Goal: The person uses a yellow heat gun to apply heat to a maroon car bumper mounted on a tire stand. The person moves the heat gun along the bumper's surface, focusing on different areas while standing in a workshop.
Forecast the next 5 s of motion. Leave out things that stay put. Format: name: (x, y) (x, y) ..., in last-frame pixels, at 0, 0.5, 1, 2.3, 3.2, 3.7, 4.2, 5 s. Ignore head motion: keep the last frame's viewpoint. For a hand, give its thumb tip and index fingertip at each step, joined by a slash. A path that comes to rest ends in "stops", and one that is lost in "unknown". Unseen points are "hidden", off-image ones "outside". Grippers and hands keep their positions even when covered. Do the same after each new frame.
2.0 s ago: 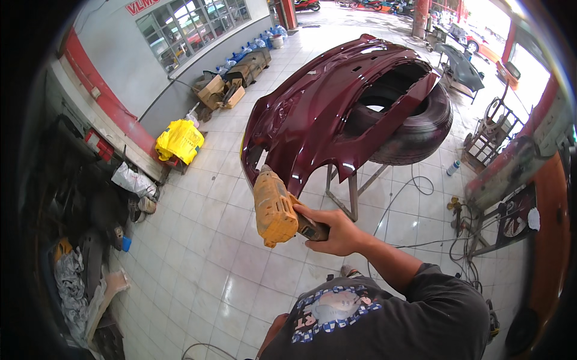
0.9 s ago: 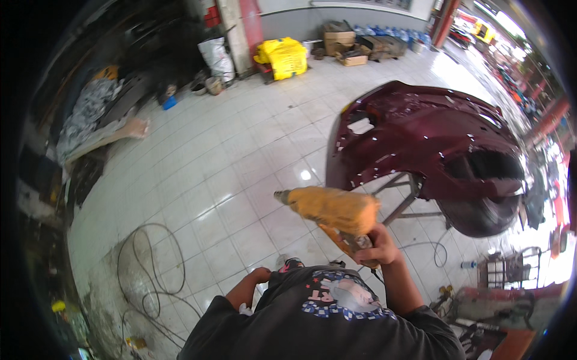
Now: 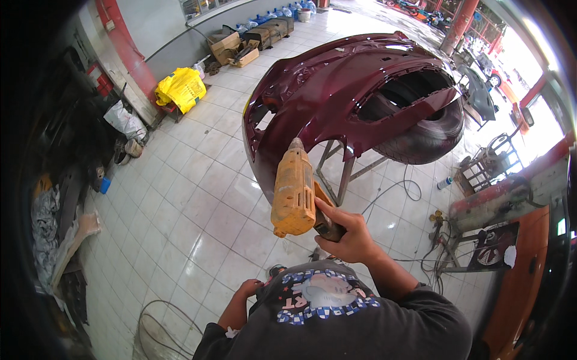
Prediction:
yellow heat gun: (296, 193) (275, 216) (267, 229) (249, 272) (251, 251) (260, 248) (251, 247) (345, 173)
left hand: (263, 285)/(262, 286) (262, 290)/(257, 290) (263, 294)/(260, 294) (171, 215)/(201, 201) (237, 281)/(237, 285) (243, 292)/(244, 295) (245, 288)/(246, 291) (249, 278)/(247, 280)
right hand: (322, 240)/(316, 199) (312, 255)/(297, 219) (304, 264)/(288, 230) (305, 285)/(267, 276) (289, 268)/(265, 247) (292, 269)/(273, 246) (288, 265)/(265, 244) (342, 226)/(358, 187)

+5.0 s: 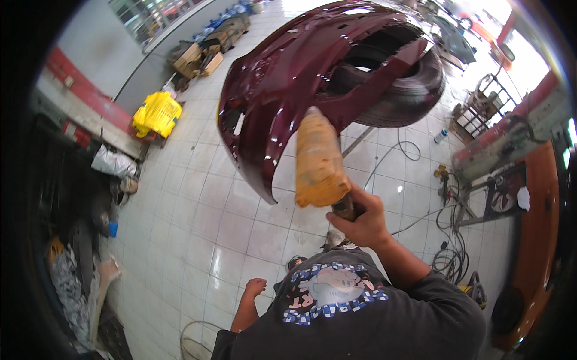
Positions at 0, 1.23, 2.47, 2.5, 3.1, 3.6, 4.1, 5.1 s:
yellow heat gun: (320, 162) (336, 185) (467, 108) (466, 109) (461, 100) (465, 78) (475, 61) (473, 84)
left hand: (267, 280)/(266, 282) (270, 264)/(268, 261) (339, 213)/(333, 215) (346, 206)/(340, 209) (358, 191)/(353, 194) (364, 202)/(359, 203) (394, 192)/(388, 194) (388, 208)/(383, 210)
right hand: (331, 218)/(337, 173) (357, 235)/(360, 192) (473, 142)/(464, 124) (475, 142)/(465, 122) (486, 125)/(469, 106) (483, 99)/(469, 84) (484, 77)/(474, 69) (472, 96)/(467, 92)

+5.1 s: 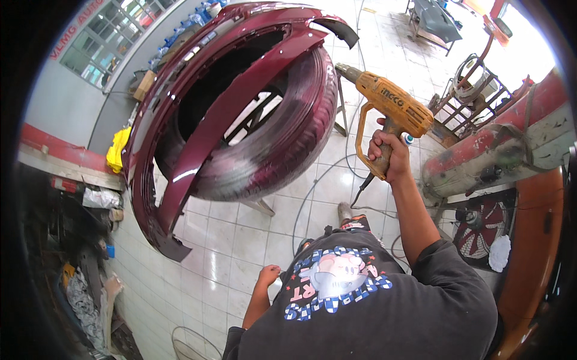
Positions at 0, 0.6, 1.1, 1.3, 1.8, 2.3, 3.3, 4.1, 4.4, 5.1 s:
yellow heat gun: (391, 104) (398, 112) (366, 63) (366, 57) (369, 53) (366, 43) (373, 53) (275, 197) (278, 173) (222, 258)
left hand: (280, 269)/(279, 268) (276, 293)/(277, 293) (283, 288)/(284, 288) (290, 282)/(291, 281) (293, 276)/(293, 275) (296, 279)/(296, 277) (295, 278)/(295, 278) (287, 296)/(287, 296) (292, 302)/(293, 302) (285, 297)/(286, 297)
right hand: (381, 135)/(378, 122) (378, 140)/(382, 125) (353, 88)/(359, 84) (355, 82)/(360, 79) (361, 78)/(364, 74) (363, 69)/(366, 66) (369, 81)/(370, 76) (290, 236)/(281, 218) (287, 218)/(285, 191) (243, 279)/(229, 270)

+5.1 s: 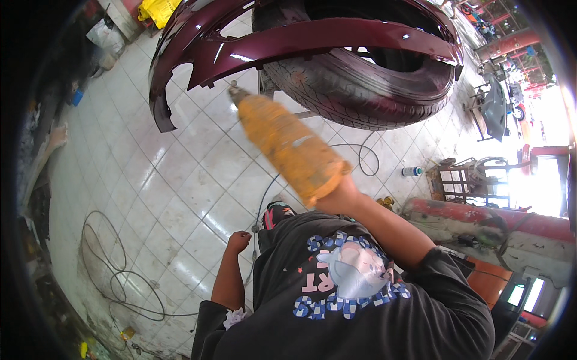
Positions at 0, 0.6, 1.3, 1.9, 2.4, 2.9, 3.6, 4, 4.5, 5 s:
yellow heat gun: (288, 148) (420, 144) (492, 114) (487, 110) (490, 111) (499, 124) (486, 107) (481, 103) (489, 107) (493, 106)
left hand: (250, 235)/(249, 236) (247, 232)/(246, 233) (302, 202)/(297, 202) (310, 212)/(307, 214) (314, 209)/(309, 211) (304, 209)/(300, 211) (277, 215)/(273, 212) (271, 207)/(269, 209) stops
right hand: (296, 189)/(290, 168) (402, 175)/(406, 161) (482, 132)/(480, 122) (483, 131)/(479, 118) (484, 132)/(480, 119) (494, 144)/(490, 133) (478, 126)/(478, 118) (473, 121)/(474, 114) (476, 122)/(478, 116) (482, 118)/(481, 114)

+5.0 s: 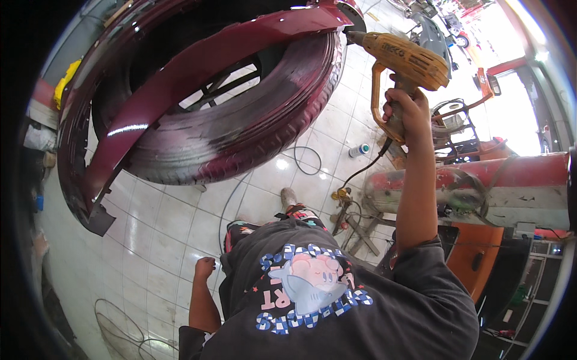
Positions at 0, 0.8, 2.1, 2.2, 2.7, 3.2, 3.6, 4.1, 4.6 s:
yellow heat gun: (404, 63) (402, 60) (413, 67) (409, 71) (415, 130) (398, 101) (418, 74) (418, 51) (417, 46)
left hand: (213, 259)/(215, 261) (242, 250)/(241, 252) (231, 249)/(230, 250) (229, 250)/(229, 251) (220, 262)/(219, 265) (287, 225)/(281, 224) (288, 222)/(282, 224) (284, 221)/(282, 225) (282, 228)/(278, 231)
right hand: (389, 91)/(390, 82) (396, 89)/(392, 78) (405, 103)/(404, 95) (407, 114)/(402, 98) (405, 150)/(405, 145) (396, 116)/(394, 115) (416, 89)/(413, 87) (426, 71)/(415, 65) (426, 68)/(412, 62)

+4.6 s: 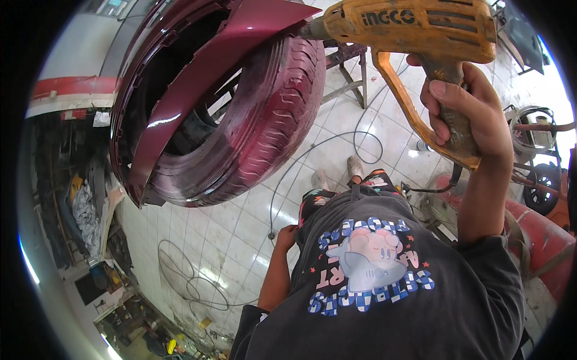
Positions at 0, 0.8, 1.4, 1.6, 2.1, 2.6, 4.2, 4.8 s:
yellow heat gun: (417, 30) (465, 84) (444, 94) (439, 94) (433, 127) (438, 118) (483, 90) (448, 50)
left hand: (298, 227)/(298, 227) (282, 220)/(282, 220) (275, 220)/(276, 219) (268, 221)/(268, 220) (264, 219)/(266, 218) (261, 226)/(261, 225) (284, 208)/(283, 211) (308, 193)/(302, 197)
right hand: (436, 86)/(415, 67) (461, 127)/(459, 122) (442, 142)/(426, 107) (431, 151)/(427, 122) (419, 165)/(424, 156) (434, 159)/(437, 135) (471, 118)/(471, 104) (467, 95)/(460, 65)

